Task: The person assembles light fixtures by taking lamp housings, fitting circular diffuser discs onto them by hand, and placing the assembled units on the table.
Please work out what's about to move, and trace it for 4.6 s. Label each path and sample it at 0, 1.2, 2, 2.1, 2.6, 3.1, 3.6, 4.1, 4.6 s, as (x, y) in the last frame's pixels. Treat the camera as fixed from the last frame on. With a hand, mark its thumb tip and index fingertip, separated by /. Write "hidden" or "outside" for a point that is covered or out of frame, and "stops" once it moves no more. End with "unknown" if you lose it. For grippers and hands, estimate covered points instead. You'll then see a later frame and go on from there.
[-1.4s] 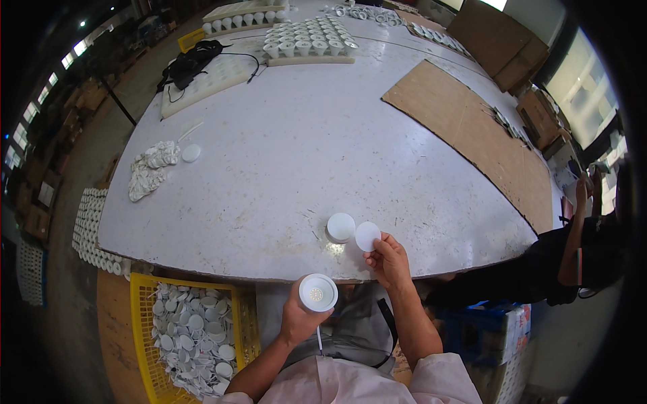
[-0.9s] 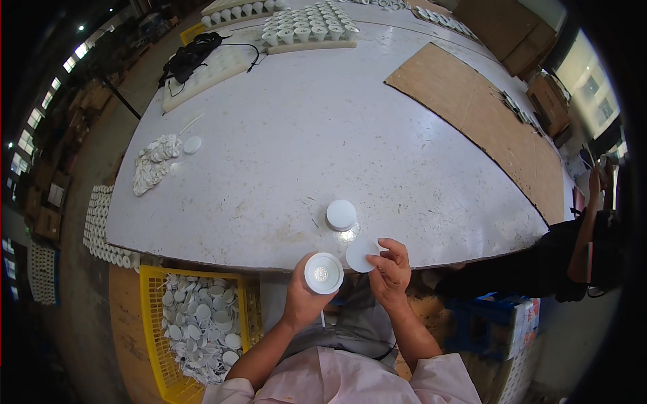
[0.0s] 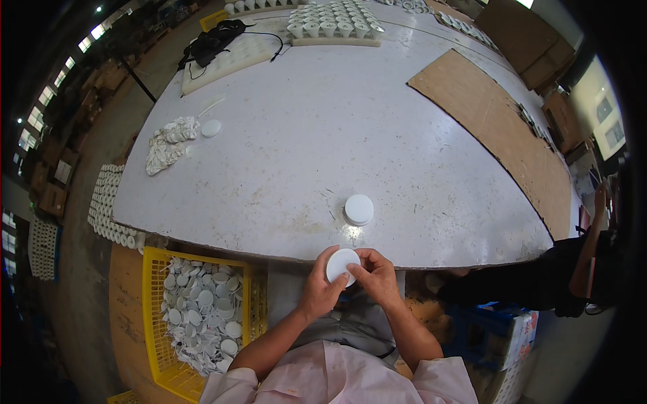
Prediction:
white lamp housing with wire: hidden hidden (498, 187) (499, 189) (465, 200) (342, 260) (338, 269) (343, 265) (339, 256)
white diffuser disc: (359, 208) (359, 208) (359, 208) (359, 208) (359, 208) (359, 208) (368, 208) (380, 219) (371, 257)
left hand: (346, 275)/(337, 249) (208, 289)/(206, 286) (279, 241)/(280, 238) (278, 240)/(279, 236) (348, 278)/(348, 260) (351, 280)/(333, 244) (343, 288)/(327, 254) (350, 284)/(334, 248) (347, 279)/(328, 238)
right hand: (349, 266)/(351, 257) (412, 238)/(412, 234) (486, 198)/(502, 200) (490, 190)/(511, 193) (452, 213)/(485, 193) (360, 253)/(370, 228) (375, 207)/(382, 203) (391, 224)/(389, 221) (384, 260)/(380, 257)

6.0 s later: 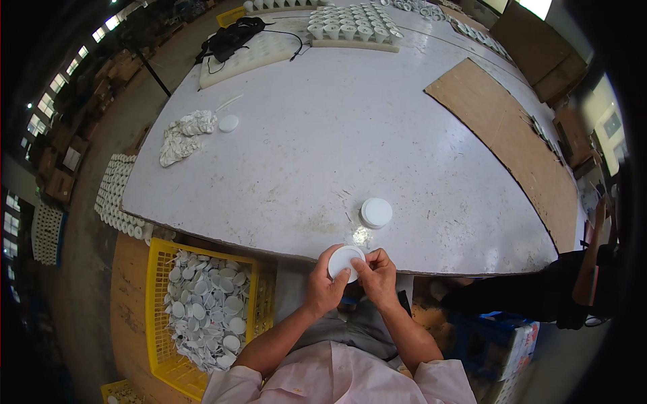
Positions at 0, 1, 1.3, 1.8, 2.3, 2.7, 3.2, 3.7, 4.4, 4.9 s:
white lamp housing with wire: hidden (504, 195) (503, 197) (470, 206) (327, 272) (331, 276) (339, 280) (352, 279) (359, 271) (358, 269)
white diffuser disc: (376, 211) (376, 211) (376, 211) (376, 211) (376, 211) (385, 212) (384, 211) (408, 241) (406, 248) (357, 268)
left hand: (347, 270)/(339, 247) (197, 313)/(193, 309) (221, 313)/(220, 310) (335, 296)/(331, 271) (345, 288)/(326, 256) (347, 292)/(328, 261) (351, 296)/(334, 264) (358, 299)/(344, 264) (364, 289)/(353, 256) (363, 288)/(353, 250)
right hand: (353, 261)/(360, 262) (449, 227)/(457, 221) (496, 202)/(516, 203) (456, 219)/(485, 201) (381, 230)/(394, 215) (393, 211)/(400, 214) (397, 208)/(402, 212) (415, 233)/(416, 228) (411, 261)/(412, 249) (374, 288)/(367, 271)

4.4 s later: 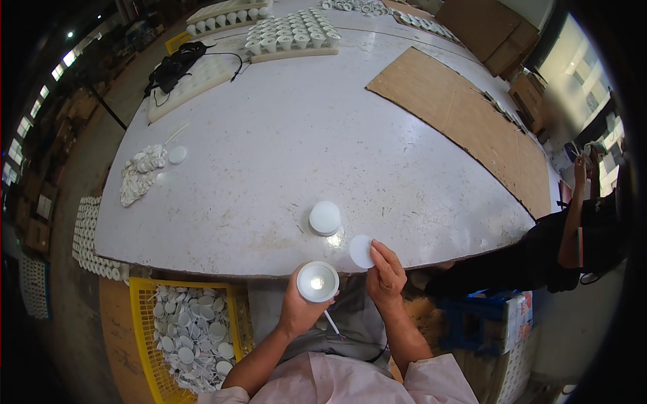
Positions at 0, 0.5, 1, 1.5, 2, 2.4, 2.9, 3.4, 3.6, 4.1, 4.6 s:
white lamp housing with wire: (317, 282) (314, 280) (310, 281) (311, 287) (299, 276) (249, 294) hidden hidden hidden hidden hidden
white diffuser disc: (363, 250) (318, 278) (308, 280) (307, 285) (303, 275) (254, 293) hidden hidden hidden hidden hidden
small stack of white diffuser discs: (177, 155) (177, 155) (177, 155) (177, 155) (177, 155) (177, 155) (177, 155) (177, 155) (177, 155) (184, 152) (235, 172)
left hand: (331, 297)/(313, 266) (328, 296)/(311, 260) (307, 287)/(304, 265) (304, 290)/(302, 269) (301, 288)/(299, 259) (250, 300)/(249, 280) (193, 329)/(189, 326) (187, 177)/(184, 175) (185, 150)/(176, 151) (190, 148)/(180, 150) (237, 183)/(226, 173)
right hand: (373, 261)/(370, 250) (341, 294)/(328, 280) (329, 299)/(321, 281) (321, 302)/(316, 288) (350, 278)/(348, 263) (368, 262)/(365, 252) (393, 245)/(389, 235) (399, 242)/(395, 235) (396, 247)/(392, 239) (392, 246)/(388, 240) (389, 245)/(386, 240)

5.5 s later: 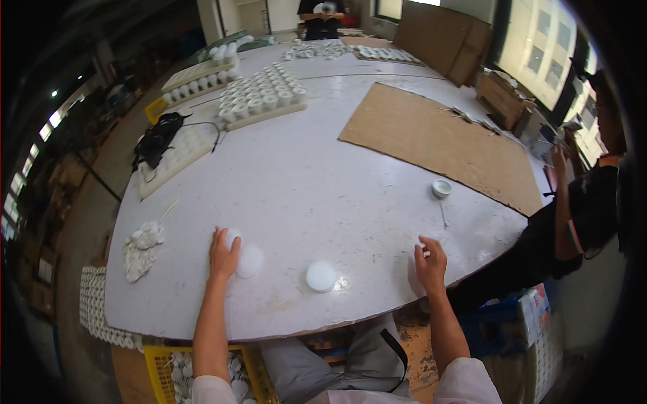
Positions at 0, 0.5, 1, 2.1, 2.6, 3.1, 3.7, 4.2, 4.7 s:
small stack of white diffuser discs: (243, 256) (260, 264) (265, 267) stops
white lamp housing with wire: (441, 188) (444, 195) (440, 236) (300, 334) (305, 336) (317, 333) (311, 325) (321, 317) (306, 324)
white diffuser disc: (321, 275) (321, 275) (321, 275) (321, 275) (335, 277) (371, 285) (378, 312) (351, 331) (353, 322)
left hand: (237, 240)/(225, 230) (268, 258)/(251, 241) (261, 251)/(255, 247) (322, 343)/(294, 323) (327, 346)/(299, 323) (333, 346)/(310, 322) (336, 333)/(302, 309) (345, 323)/(306, 302) (327, 330)/(303, 311)
right hand: (421, 248)/(423, 241) (451, 223)/(454, 222) (447, 264)/(449, 262) (348, 292)/(358, 288) (349, 273)/(356, 277) (378, 288)/(378, 288) (383, 315)/(382, 313) (358, 330)/(357, 329) (365, 320)/(360, 321)

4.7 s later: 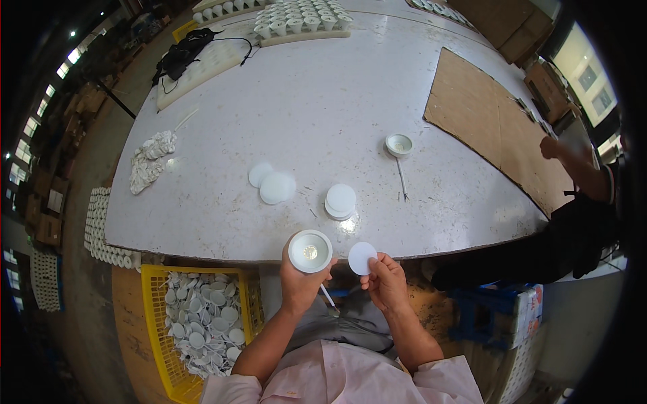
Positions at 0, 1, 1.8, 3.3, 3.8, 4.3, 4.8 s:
white lamp housing with wire: (309, 251) (331, 262) (234, 292) hidden hidden hidden hidden
white diffuser disc: (362, 259) (330, 261) (234, 291) hidden hidden hidden hidden
white lamp housing with wire: (398, 145) (398, 145) (398, 145) (310, 268) (320, 277) (329, 272) (328, 264)
white diffuser disc: (341, 198) (341, 198) (341, 198) (341, 198) (344, 199) (375, 206) (372, 241)
left hand: (330, 263)/(308, 237) (331, 268)/(324, 243) (236, 303)/(223, 278) (325, 283)/(307, 260) (333, 291)/(316, 266) (342, 289)/(327, 260) (343, 280)/(325, 250)
right hand: (372, 260)/(367, 260) (344, 282)/(338, 268) (391, 199)/(396, 189) (361, 212)/(368, 200) (359, 195)/(362, 194) (383, 211)/(385, 211) (381, 246)/(382, 242)

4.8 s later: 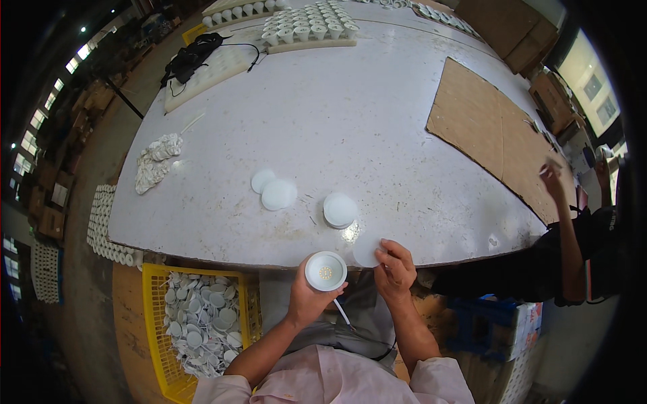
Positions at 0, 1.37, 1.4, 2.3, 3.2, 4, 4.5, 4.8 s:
white lamp housing with wire: (326, 272) (326, 277) (325, 276) (185, 337) hidden hidden hidden hidden
white diffuser disc: (368, 250) (325, 277) (325, 275) (186, 335) hidden hidden hidden hidden
white lamp housing with wire: hidden (463, 169) (463, 169) (459, 170) (303, 283) (318, 282) (330, 271) (324, 269)
white diffuser disc: (340, 209) (340, 209) (340, 209) (340, 209) (340, 209) (369, 219) (370, 244) (371, 254)
left hand: (339, 288)/(323, 257) (328, 284)/(322, 260) (327, 284)/(321, 260) (185, 336)/(174, 333) (321, 300)/(309, 267) (329, 300)/(318, 267) (338, 291)/(328, 256) (334, 288)/(322, 252)
right hand: (378, 255)/(379, 251) (334, 273)/(343, 271) (332, 272)/(342, 270) (451, 176)/(474, 169) (352, 223)/(365, 199) (378, 225)/(377, 214) (377, 253)/(379, 247) (371, 257)/(372, 249)

